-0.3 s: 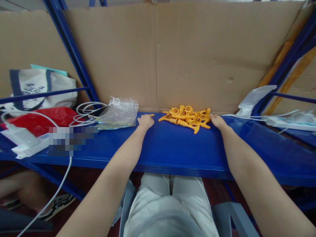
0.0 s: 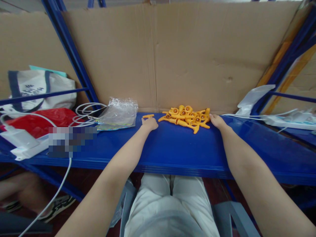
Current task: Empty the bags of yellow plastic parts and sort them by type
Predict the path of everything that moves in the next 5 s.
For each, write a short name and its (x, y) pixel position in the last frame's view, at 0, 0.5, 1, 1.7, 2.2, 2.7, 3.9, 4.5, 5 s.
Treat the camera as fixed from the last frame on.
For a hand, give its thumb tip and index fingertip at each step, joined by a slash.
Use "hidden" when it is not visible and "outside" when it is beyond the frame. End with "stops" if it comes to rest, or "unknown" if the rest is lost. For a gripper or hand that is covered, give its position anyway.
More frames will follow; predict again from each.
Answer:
yellow T-handle corkscrew: (148, 117) (144, 116) (146, 114) (142, 113) stops
left hand: (155, 123)/(154, 122) (153, 121)/(152, 120) (148, 123)/(148, 120) (145, 121)/(145, 119) (142, 120)/(141, 118) (142, 120)/(141, 119) (143, 120)/(141, 119) stops

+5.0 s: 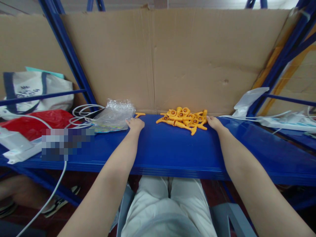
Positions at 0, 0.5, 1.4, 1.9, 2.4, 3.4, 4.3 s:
left hand: (139, 122)/(137, 119) (139, 122)/(136, 119) (140, 123)/(135, 119) (140, 122)/(135, 119) (140, 122)/(136, 118) (162, 122)/(165, 115) (176, 127)/(177, 114)
right hand: (206, 116)/(205, 119) (206, 116)/(205, 119) (211, 109)/(209, 111) (210, 117)/(207, 114) (205, 118)/(202, 114) unknown

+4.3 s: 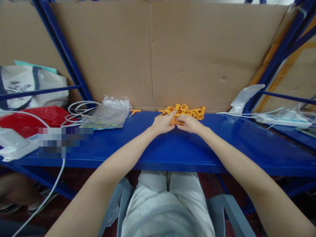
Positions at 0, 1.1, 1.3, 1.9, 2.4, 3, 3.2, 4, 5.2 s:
left hand: (174, 124)/(175, 111) (168, 116)/(173, 104) (172, 117)/(179, 107) (173, 119)/(178, 104) (173, 118)/(178, 106) (171, 111)/(174, 96) (171, 115)/(173, 100) (168, 114)/(170, 100) (171, 114)/(177, 101)
right hand: (177, 124)/(175, 125) (180, 112)/(181, 121) (179, 122)/(180, 128) (179, 127)/(183, 127) (178, 129)/(183, 129) (180, 117)/(180, 118) (179, 118)/(179, 118) (175, 117)/(176, 117) (179, 118)/(179, 119)

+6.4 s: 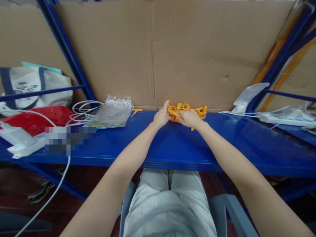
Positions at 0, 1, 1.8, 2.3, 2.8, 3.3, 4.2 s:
yellow plastic sleeve: (179, 115) (182, 112) (196, 106) (214, 116) (212, 114) (211, 113) (210, 110)
left hand: (167, 114)/(169, 100) (170, 115)/(170, 102) (167, 113)/(162, 104) (166, 113)/(161, 104) (167, 113)/(162, 104) (167, 113)/(163, 103) (167, 114)/(160, 101)
right hand: (177, 117)/(178, 115) (185, 111)/(180, 109) (192, 106)/(193, 104) (211, 117)/(214, 115) (208, 117)/(209, 116) (206, 116)/(209, 115) (206, 114)/(208, 114)

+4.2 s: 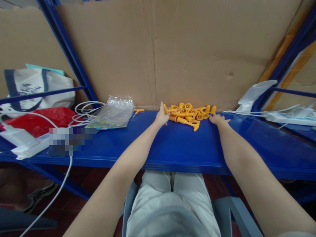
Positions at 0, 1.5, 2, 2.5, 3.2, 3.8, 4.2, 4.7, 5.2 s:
yellow T-handle corkscrew: (166, 110) (162, 112) (155, 109) (145, 110) (145, 110) (149, 111) (149, 111) (149, 111) hidden
left hand: (169, 113)/(162, 101) (164, 121)/(162, 117) (154, 112)/(154, 113) (142, 112)/(140, 113) (143, 115)/(141, 116) (147, 115)/(145, 116) (146, 115)/(145, 116) (146, 113)/(145, 114) (154, 109)/(155, 109)

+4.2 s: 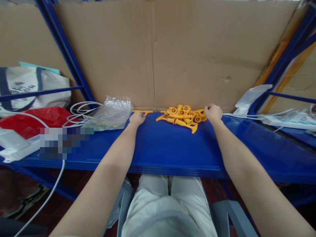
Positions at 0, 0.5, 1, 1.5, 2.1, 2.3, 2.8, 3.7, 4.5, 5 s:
yellow T-handle corkscrew: (194, 128) (194, 128) (193, 131) (172, 120) (166, 110) (164, 108) (161, 107) (166, 107) (162, 107) (161, 108)
yellow plastic sleeve: (180, 122) (180, 122) (180, 123) (176, 105) (178, 103) (175, 104) (175, 107) (176, 113) (173, 112) (173, 108)
left hand: (144, 116)/(143, 118) (144, 114)/(143, 115) (152, 111)/(153, 111) (163, 107)/(161, 103) (165, 111)/(167, 109) (164, 109)/(165, 108) (161, 109)/(162, 101) (165, 112)/(169, 106) (162, 111)/(165, 105) (163, 112)/(162, 106)
right hand: (207, 107)/(206, 109) (181, 121)/(187, 122) (181, 126)/(182, 125) (171, 110)/(174, 111) (172, 105)/(174, 105) (174, 100)/(176, 106) (174, 106)/(177, 107) (174, 116)/(176, 116) (173, 113)/(173, 111) (176, 109)/(172, 107)

